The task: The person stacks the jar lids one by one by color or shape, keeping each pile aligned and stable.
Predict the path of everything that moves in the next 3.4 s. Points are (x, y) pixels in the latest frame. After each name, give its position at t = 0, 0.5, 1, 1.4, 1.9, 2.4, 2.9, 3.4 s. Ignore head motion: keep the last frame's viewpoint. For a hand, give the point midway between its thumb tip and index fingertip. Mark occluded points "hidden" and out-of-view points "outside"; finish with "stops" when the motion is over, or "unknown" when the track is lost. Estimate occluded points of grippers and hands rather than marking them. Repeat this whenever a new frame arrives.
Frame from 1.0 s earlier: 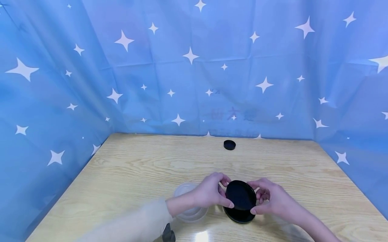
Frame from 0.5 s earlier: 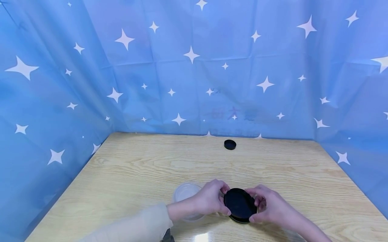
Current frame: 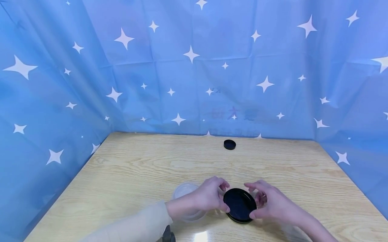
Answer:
small black jar lid: (230, 145) (230, 145) (230, 145) (231, 145) (231, 146) (233, 147) (241, 170) (239, 198)
left hand: (235, 198) (232, 137) (230, 141) (232, 144) (232, 147) (235, 148) (241, 172) (239, 201)
right hand: (251, 198) (245, 143) (240, 143) (240, 144) (238, 147) (241, 148) (249, 172) (246, 201)

